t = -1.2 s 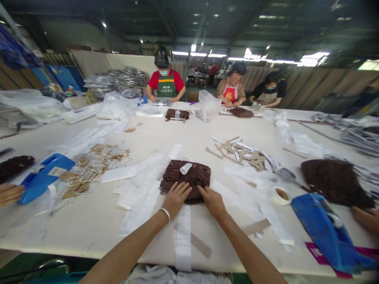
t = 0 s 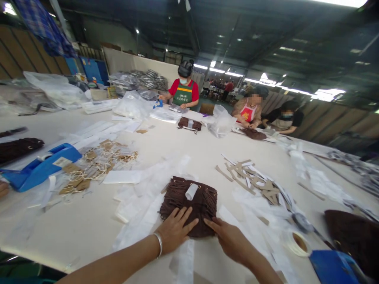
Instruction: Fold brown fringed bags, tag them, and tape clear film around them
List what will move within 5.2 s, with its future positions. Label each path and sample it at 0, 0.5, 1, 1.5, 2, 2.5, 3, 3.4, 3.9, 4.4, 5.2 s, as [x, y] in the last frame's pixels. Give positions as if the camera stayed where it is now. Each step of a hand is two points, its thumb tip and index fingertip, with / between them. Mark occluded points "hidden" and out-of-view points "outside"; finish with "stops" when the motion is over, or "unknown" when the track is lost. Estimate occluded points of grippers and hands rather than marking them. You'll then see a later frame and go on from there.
left hand: [191, 238]/[199, 219] [187, 229]/[199, 218] [188, 230]/[199, 218] [182, 230]/[190, 213] [180, 218]/[184, 204] [180, 229]/[182, 217] [176, 208]/[171, 201] [172, 206]/[174, 202] [172, 205]/[175, 199] [177, 203]/[179, 203] [179, 214]/[181, 202]
right hand: [220, 225]/[205, 212] [196, 179]/[199, 182] [203, 179]/[203, 178] [205, 198]/[202, 189] [197, 219]/[193, 208] [198, 216]/[197, 209] [198, 215]/[197, 209] [198, 214]/[197, 208] [201, 212]/[197, 205] [201, 209]/[196, 204] [198, 226]/[191, 217]

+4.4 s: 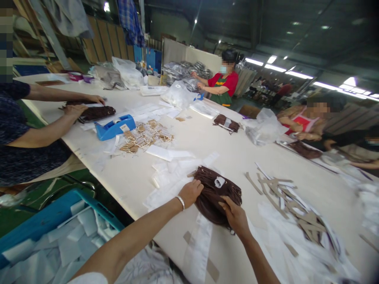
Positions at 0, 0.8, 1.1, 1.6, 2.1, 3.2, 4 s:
left hand: [201, 190]/[203, 190] [202, 199]/[206, 191] [204, 202]/[208, 194] [192, 196]/[196, 190] [190, 200]/[193, 200] [201, 200]/[205, 192] [189, 190]/[191, 190]
right hand: [224, 205]/[219, 198] [218, 217]/[213, 207] [196, 170]/[195, 163] [198, 167]/[198, 166] [199, 166]/[199, 167] [198, 164]/[200, 163] [226, 216]/[229, 204]

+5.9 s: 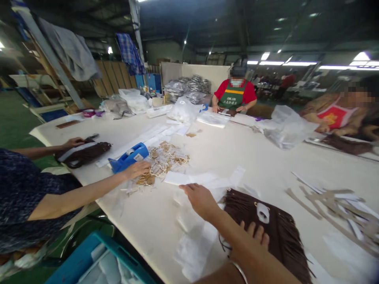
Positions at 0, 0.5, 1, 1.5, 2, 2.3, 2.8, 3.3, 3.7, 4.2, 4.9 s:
brown fringed bag: hidden hidden [251, 224] [270, 235] [274, 236] [274, 237] [271, 236] [274, 238] [273, 241] [274, 239] [259, 231]
white foam pad: [180, 179] [175, 178] [299, 279] outside [261, 269] [259, 264] [272, 274] [269, 280] stops
right hand: [193, 192]/[186, 184] [174, 177]/[174, 172] outside/[308, 272] outside [279, 283]/outside [275, 275]/[280, 283] outside outside/[308, 271] outside [296, 263]/[300, 241] [269, 247]/[264, 229]

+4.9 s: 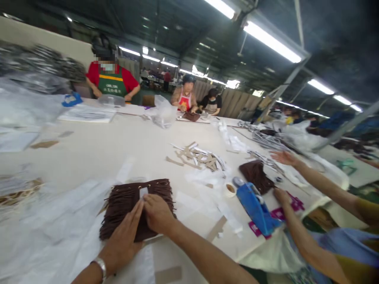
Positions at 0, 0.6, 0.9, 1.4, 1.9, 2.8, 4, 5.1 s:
brown fringed bag: [137, 208] [143, 213] [144, 213] [144, 214] [144, 213] [142, 208] [139, 212] [144, 207]
clear film strip: [142, 264] [142, 264] outside outside outside [158, 244] [149, 213] [149, 216]
left hand: [140, 236]/[145, 206] [144, 244]/[148, 210] [144, 245]/[148, 212] [144, 245]/[149, 213] [139, 243]/[151, 213] [140, 245]/[149, 213] [142, 239]/[145, 207] [135, 238]/[146, 203]
right hand: [148, 214]/[143, 202] [165, 281]/[167, 282] outside outside outside [162, 249]/[151, 249] [148, 189]/[151, 188] [149, 168]/[149, 171]

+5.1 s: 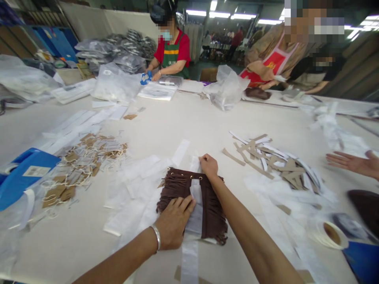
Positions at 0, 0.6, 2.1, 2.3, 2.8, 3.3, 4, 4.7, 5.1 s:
clear film strip: [195, 209] [195, 208] [198, 202] [197, 202] [196, 199] [197, 203] [195, 203] [195, 203] [195, 199]
left hand: [182, 233]/[196, 202] [193, 237]/[197, 197] [204, 206]/[202, 187] [202, 207]/[202, 187] [203, 210]/[200, 189] [200, 211]/[198, 190] [199, 213]/[197, 191] [198, 211]/[198, 189] [199, 209]/[197, 187]
right hand: [201, 158]/[201, 161] [203, 156]/[202, 159] [203, 156]/[201, 158] [203, 155]/[201, 157] [202, 154]/[201, 156] [197, 241]/[199, 224] [198, 244]/[196, 229] [207, 211]/[202, 205] [192, 169]/[192, 169]

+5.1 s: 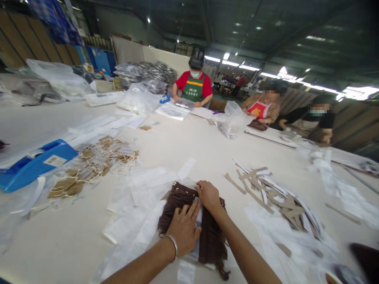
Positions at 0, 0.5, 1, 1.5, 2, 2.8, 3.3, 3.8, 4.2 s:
left hand: [201, 229]/[202, 205] [201, 227]/[202, 204] [199, 221]/[198, 213] [193, 217]/[197, 211] [192, 211]/[198, 203] [192, 210]/[195, 200] [192, 210]/[195, 200] [190, 209]/[195, 200] [196, 229]/[202, 223]
right hand: [198, 186]/[197, 187] [206, 183]/[205, 186] [203, 211]/[199, 210] [202, 218]/[198, 216] [200, 219]/[197, 217] [200, 223]/[197, 219] [198, 225]/[195, 221] [198, 231]/[195, 228] [201, 235]/[197, 231]

